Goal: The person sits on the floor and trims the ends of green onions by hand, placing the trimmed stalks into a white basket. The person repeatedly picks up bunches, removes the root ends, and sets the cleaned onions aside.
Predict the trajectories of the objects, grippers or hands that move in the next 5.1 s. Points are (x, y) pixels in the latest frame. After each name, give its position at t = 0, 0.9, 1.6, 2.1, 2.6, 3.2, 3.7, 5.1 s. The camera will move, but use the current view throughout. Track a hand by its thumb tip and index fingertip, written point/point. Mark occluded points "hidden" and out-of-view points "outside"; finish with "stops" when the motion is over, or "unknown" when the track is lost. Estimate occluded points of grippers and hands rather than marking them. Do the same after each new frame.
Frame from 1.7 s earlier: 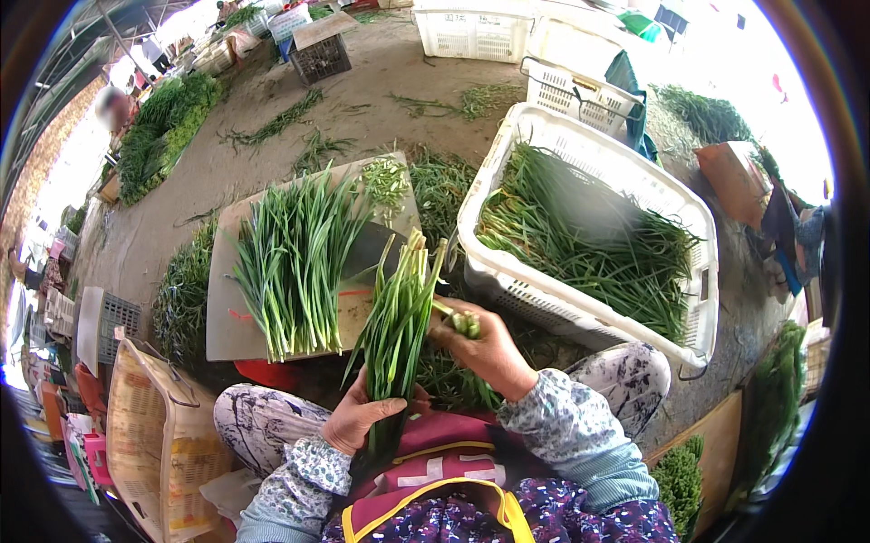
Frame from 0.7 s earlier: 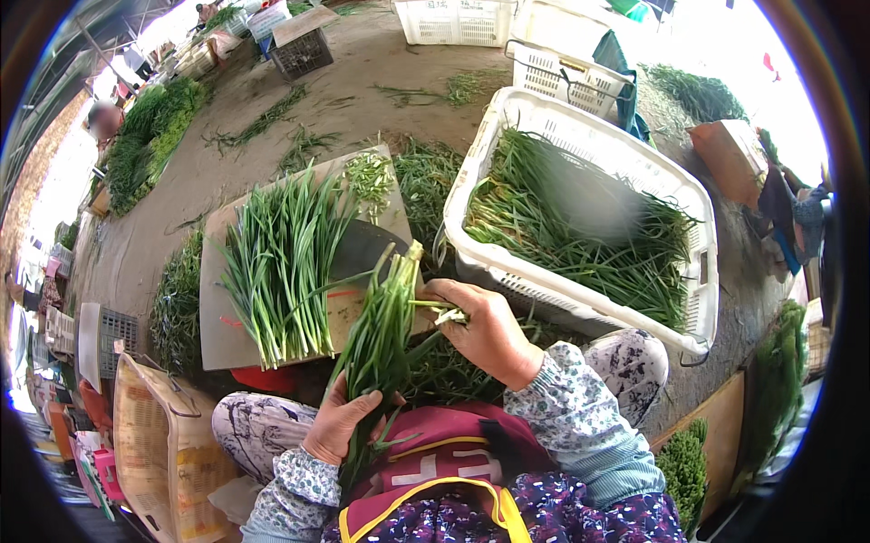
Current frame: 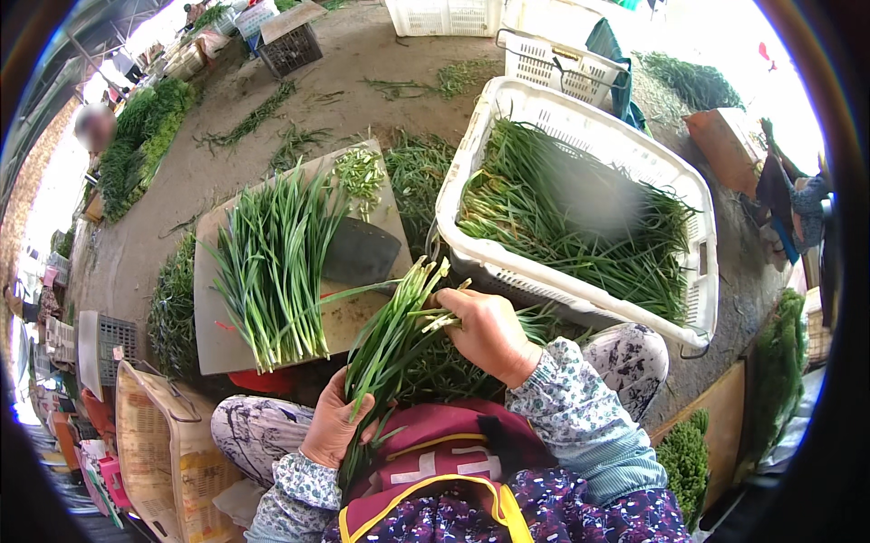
bunch of green onions: (385, 350) (345, 349) (385, 356) (369, 351) (394, 363) (392, 369) (390, 371) (391, 393)
left hand: (371, 390)/(372, 365) (329, 397)/(346, 387) (370, 401)/(368, 381) (339, 380)/(374, 390) (365, 398)/(375, 389) (361, 399)/(379, 402) (361, 402)/(378, 404) (390, 413)/(388, 403)
right hand: (448, 321)/(442, 305) (522, 300)/(512, 281) (414, 304)/(414, 296) (447, 279)/(446, 276) (439, 308)/(434, 291) (438, 295)/(439, 297) (478, 259)/(479, 259) (451, 350)/(433, 339)

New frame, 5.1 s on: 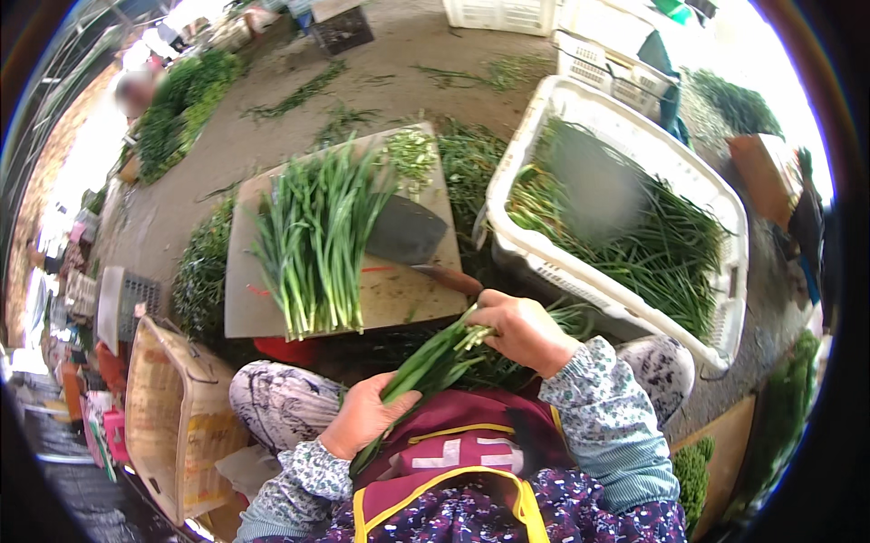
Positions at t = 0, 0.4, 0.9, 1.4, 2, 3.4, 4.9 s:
bunch of green onions: (421, 373) (420, 370) (408, 354) (408, 343) (421, 347) (439, 346) (449, 348)
left hand: (417, 394)/(415, 383) (415, 396)/(413, 380) (392, 383)/(398, 378) (381, 362)/(397, 371) (381, 355)/(409, 369) (400, 374)/(416, 381) (425, 391)/(430, 382)
right hand: (486, 337)/(470, 323) (478, 334)/(463, 322) (529, 279)/(529, 270) (471, 346)/(457, 322) (476, 325)/(463, 271) (501, 284)/(497, 285) (497, 311)/(500, 295)

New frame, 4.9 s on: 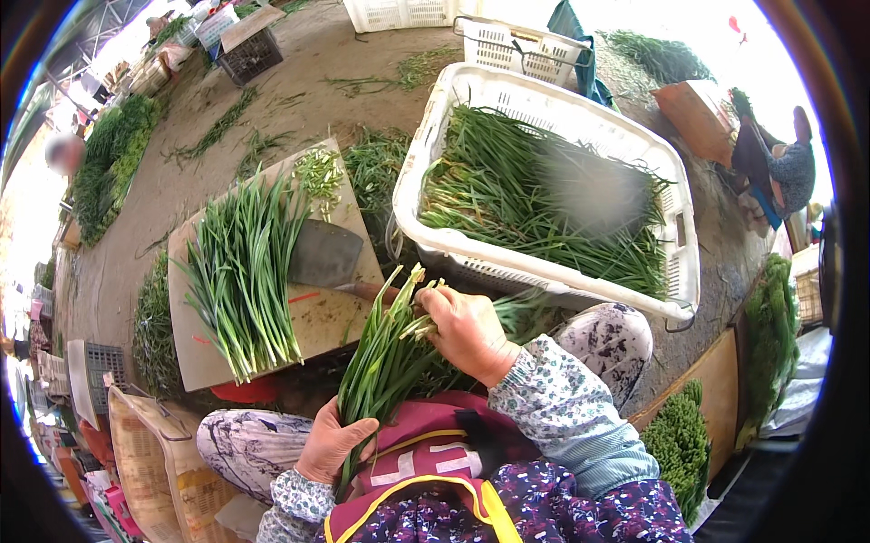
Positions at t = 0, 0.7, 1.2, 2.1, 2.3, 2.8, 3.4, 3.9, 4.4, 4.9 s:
right hand: (425, 317)/(424, 301) (422, 302)/(413, 269) (430, 291)/(436, 283) (418, 298)/(415, 272) (412, 301)/(411, 287) (411, 304)/(405, 285) (412, 316)/(411, 297) (421, 305)/(423, 298) (458, 311)/(443, 291) (415, 334)/(404, 323)

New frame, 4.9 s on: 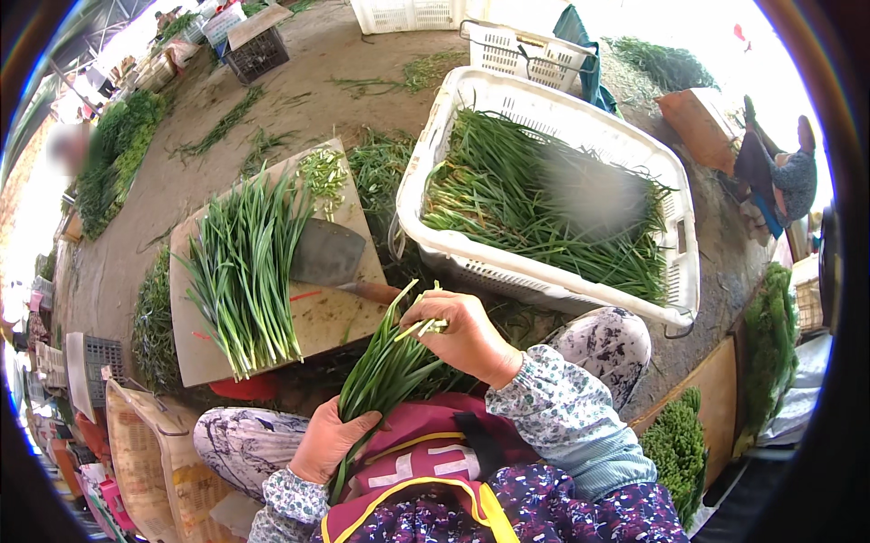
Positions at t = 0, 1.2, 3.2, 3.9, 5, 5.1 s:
bunch of green onions: (385, 373) (414, 318) (243, 299) (291, 253) (320, 284) (320, 281)
left hand: (380, 416)/(382, 408) (407, 372)/(399, 332) (248, 315)/(243, 253) (369, 312)/(356, 279) (390, 383)/(402, 325) (386, 387)/(402, 324)
right hand: (417, 335)/(405, 323) (415, 257)/(410, 246) (443, 307)/(411, 293) (363, 361)/(382, 287) (369, 405)/(355, 367) (376, 406)/(360, 375)

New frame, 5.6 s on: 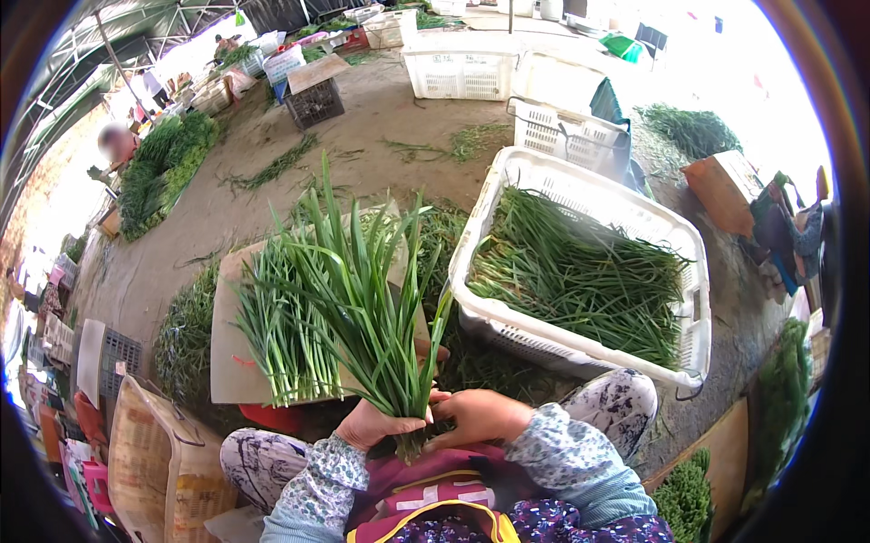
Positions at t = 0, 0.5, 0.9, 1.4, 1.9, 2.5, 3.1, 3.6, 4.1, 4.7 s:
bunch of green onions: (381, 326) (384, 323) (396, 329) (408, 330) (394, 335) (413, 332) (435, 336) (307, 299) stops
left hand: (425, 425)/(432, 377) (417, 436)/(425, 417) (416, 432)/(421, 414) (417, 421)/(420, 407) (409, 419)/(412, 400) (422, 427)/(424, 410) (414, 419)/(417, 398) (327, 372)/(327, 355) (307, 331)/(270, 314) (303, 341)/(283, 321)
right hand: (431, 441)/(434, 425) (460, 294)/(454, 290) (461, 305)/(451, 308) (527, 281)/(523, 281) (442, 399)/(441, 387) (450, 361)/(451, 352) (458, 362)/(454, 365) (463, 400)/(455, 381) (460, 417)/(459, 409) (462, 413)/(461, 409)

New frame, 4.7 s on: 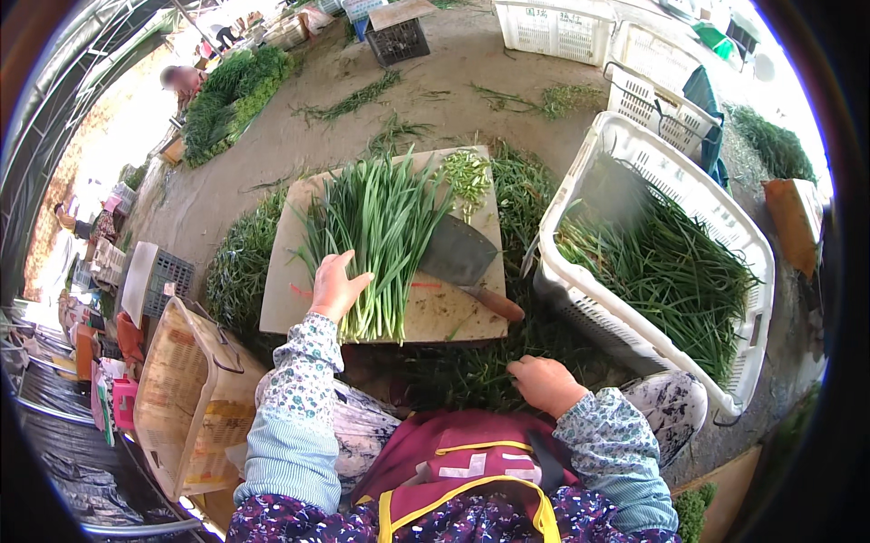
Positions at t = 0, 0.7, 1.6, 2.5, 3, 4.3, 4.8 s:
bunch of green onions: hidden hidden hidden (629, 200) (625, 202) (710, 192) (722, 233)
left hand: (368, 278)/(349, 255) (378, 309)/(377, 276) (566, 246)/(578, 245) (559, 248)/(576, 248) (557, 248)/(574, 248) (557, 244)/(572, 247) (615, 210)/(590, 142)
right hand: (518, 381)/(517, 376) (471, 505)/(451, 486) (651, 216)/(647, 211) (632, 184)/(639, 172) (599, 192)/(602, 177) (751, 171)/(747, 160) (756, 183)/(742, 160)

